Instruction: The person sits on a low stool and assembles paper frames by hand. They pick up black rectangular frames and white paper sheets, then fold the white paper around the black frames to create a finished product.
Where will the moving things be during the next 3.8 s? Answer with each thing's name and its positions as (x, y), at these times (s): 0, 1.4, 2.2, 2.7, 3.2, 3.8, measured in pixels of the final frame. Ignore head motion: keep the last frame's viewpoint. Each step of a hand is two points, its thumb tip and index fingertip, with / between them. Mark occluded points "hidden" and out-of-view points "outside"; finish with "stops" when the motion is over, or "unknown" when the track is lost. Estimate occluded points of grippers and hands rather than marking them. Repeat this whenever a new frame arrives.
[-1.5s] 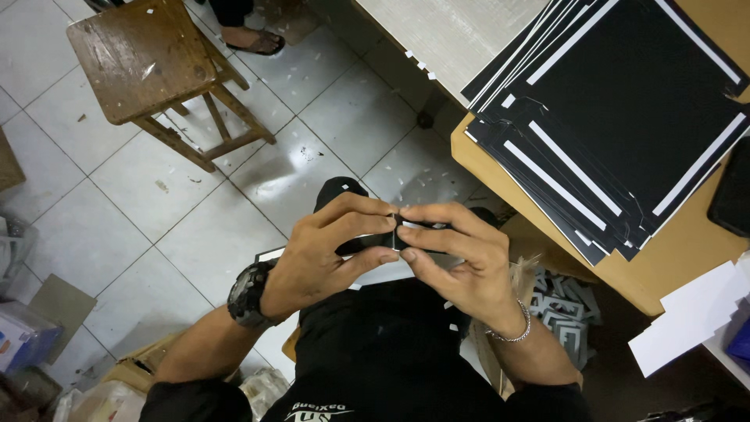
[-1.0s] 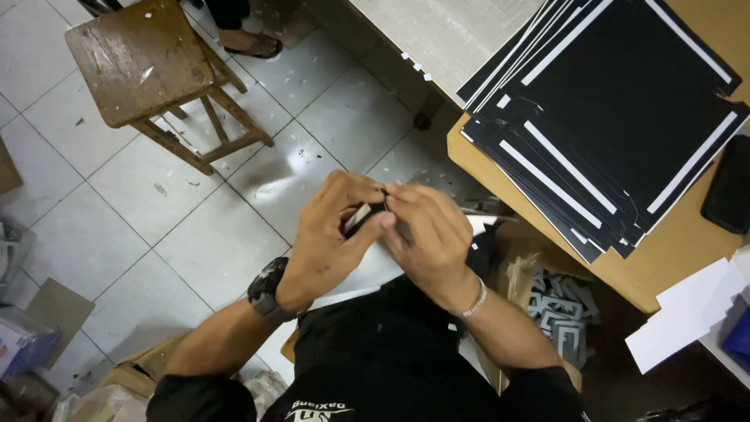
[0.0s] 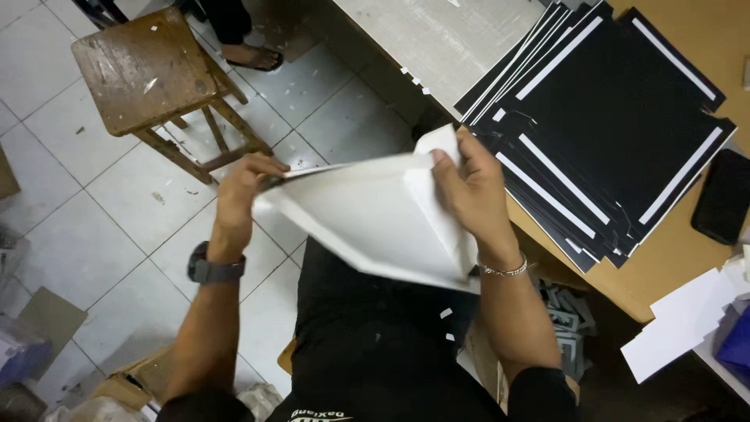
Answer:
black and white cardboard box blank with tape strips: (375, 217) (371, 245) (363, 210) (374, 232) (370, 224) (382, 226)
left hand: (246, 170)/(285, 173) (365, 188)/(386, 151) (353, 197)/(363, 164) (361, 192)/(382, 174) (366, 192)/(388, 174) (392, 219)/(395, 182)
right hand: (435, 151)/(429, 144) (385, 156)/(387, 164) (421, 199)/(424, 187) (407, 181)/(392, 172) (393, 205)/(388, 187) (399, 192)/(403, 188)

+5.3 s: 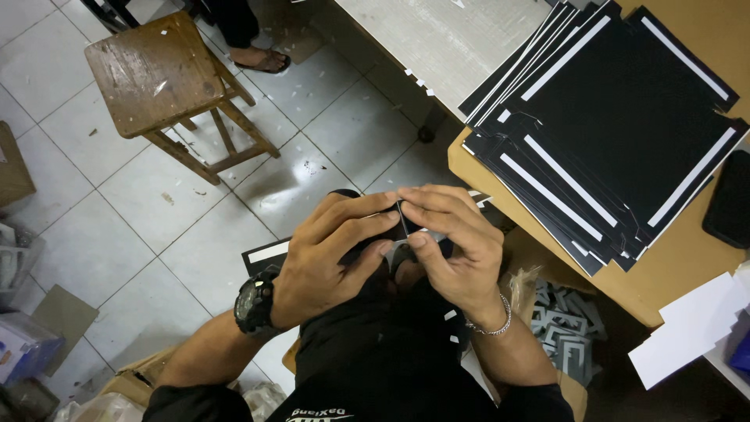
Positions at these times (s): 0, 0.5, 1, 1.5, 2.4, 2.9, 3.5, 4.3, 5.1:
black and white cardboard box blank with tape strips: (381, 234) (378, 235) (369, 237) (373, 244) (374, 250) (375, 253) (382, 249) (386, 249) (378, 250)
left hand: (390, 239)/(398, 220) (389, 238)/(397, 220) (357, 188)/(366, 189) (358, 209)/(364, 193) (368, 226)/(368, 204) (368, 229)/(374, 209) (388, 245)/(388, 226) (393, 248)/(394, 231) (342, 175)/(342, 192)
right hand: (409, 230)/(401, 209) (407, 230)/(401, 210) (373, 205)/(374, 192) (397, 205)/(390, 203) (386, 231)/(379, 214) (391, 233)/(379, 229) (393, 239)/(395, 228) (398, 240)/(399, 229) (380, 223)/(378, 197)

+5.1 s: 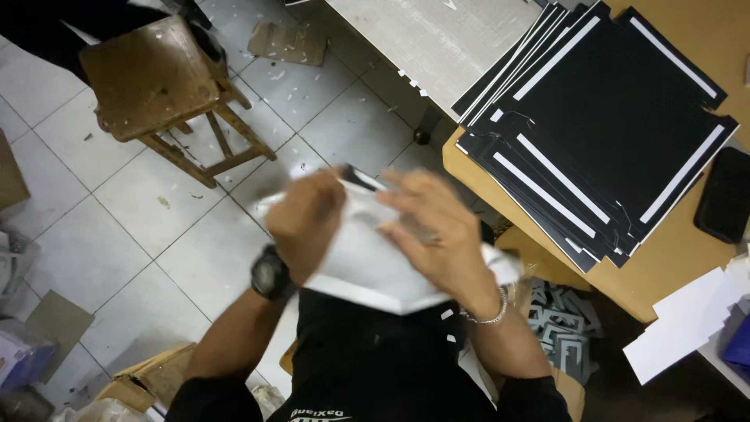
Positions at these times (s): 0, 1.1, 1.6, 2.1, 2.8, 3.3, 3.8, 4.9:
black and white cardboard box blank with tape strips: (373, 249) (386, 257) (381, 256) (384, 255) (386, 249) (362, 218) (383, 252) (402, 247)
left hand: (337, 174)/(336, 191) (407, 191)/(411, 173) (399, 182)/(405, 163) (396, 186)/(406, 169) (403, 202)/(413, 170) (335, 164)/(343, 128) (374, 191)/(390, 175) (394, 232)/(385, 201)
right hand: (374, 221)/(371, 195) (425, 174)/(452, 157) (418, 172)/(420, 169) (411, 168)/(411, 171) (417, 172)/(419, 174) (418, 277)/(419, 277) (399, 189)/(398, 178) (405, 194)/(400, 191)

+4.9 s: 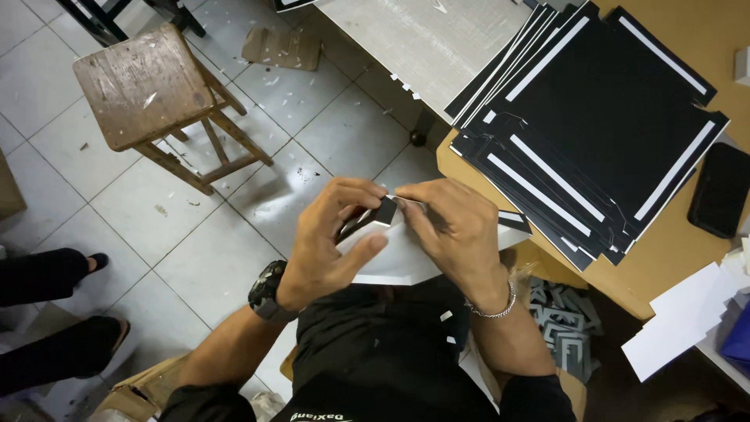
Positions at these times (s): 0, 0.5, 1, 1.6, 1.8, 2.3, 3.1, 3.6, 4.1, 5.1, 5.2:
black and white cardboard box blank with tape strips: (396, 250) (394, 250) (393, 241) (399, 250) (394, 244) (390, 246) (380, 266) (375, 282) (359, 265) outside outside
left hand: (387, 235)/(378, 204) (374, 227)/(378, 209) (393, 242)/(396, 223) (389, 233)/(387, 215) (391, 236)/(380, 214) (388, 239)/(383, 220) (385, 242)/(380, 223) (388, 243)/(379, 221) (315, 277)/(314, 239) outside outside
right hand: (397, 197)/(392, 194) (398, 207)/(392, 205) (405, 212)/(391, 209) (425, 220)/(387, 207) (407, 222)/(387, 211) (394, 229)/(384, 214) (395, 238)/(377, 219) (368, 230)/(379, 223) (424, 186)/(419, 170) (574, 225)/(577, 212) (580, 229)/(584, 216)

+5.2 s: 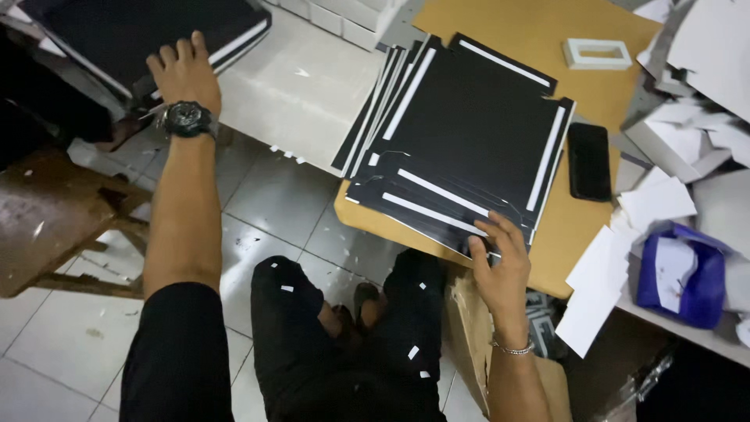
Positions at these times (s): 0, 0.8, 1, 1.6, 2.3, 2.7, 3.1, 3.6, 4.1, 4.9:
black and white cardboard box blank with tape strips: (146, 29) (176, 62) stops
black and white cardboard box blank with tape strips: (471, 138) (471, 138) (468, 136) (450, 153) (452, 153) (454, 138) (451, 135) (455, 136) (454, 138) (452, 141)
left hand: (199, 71)/(195, 31) (242, 87)/(234, 38) (321, 113)/(315, 72) (402, 251)/(414, 216) (399, 221)/(400, 216) (410, 187)/(420, 165) (407, 184)/(420, 162) (416, 204)/(420, 175) (410, 195)/(418, 187) (393, 219)/(418, 202)
right hand: (476, 238)/(476, 224) (459, 219)/(473, 186) (445, 214)/(462, 179) (441, 260)/(448, 227) (456, 234)/(463, 237) (456, 201)/(482, 159) (449, 241)/(462, 204) (433, 200)/(444, 189) (452, 209)/(450, 192) (399, 255)/(421, 208)

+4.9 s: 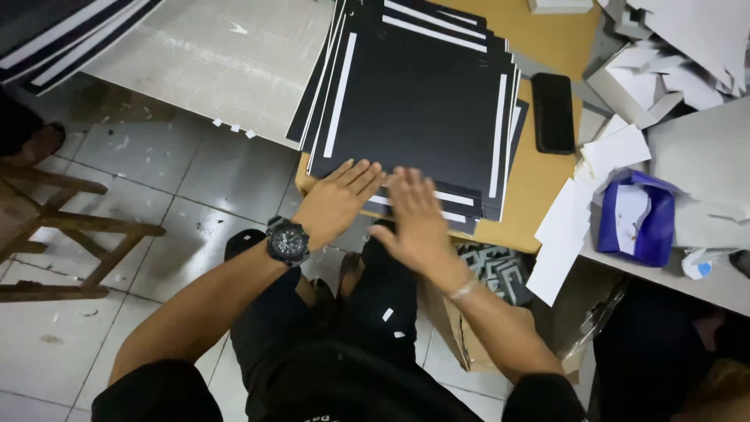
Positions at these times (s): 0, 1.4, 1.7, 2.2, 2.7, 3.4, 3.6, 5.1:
black and white cardboard box blank with tape strips: (417, 108) (421, 100) (427, 97) (426, 98) (425, 97) (421, 99) (422, 103) (425, 133)
left hand: (361, 195)/(385, 175) (381, 164)/(384, 162) (382, 150)/(391, 138) (380, 153)/(385, 147) (381, 153)/(382, 154) (358, 178)/(378, 163) (358, 179)/(377, 170) (358, 208)/(370, 171)
right hand: (369, 233)/(389, 182) (429, 173)/(429, 173) (421, 161)/(424, 154) (420, 164)/(426, 161) (446, 170)/(445, 170) (393, 203)/(404, 164) (448, 205)/(455, 175) (445, 214)/(433, 193)

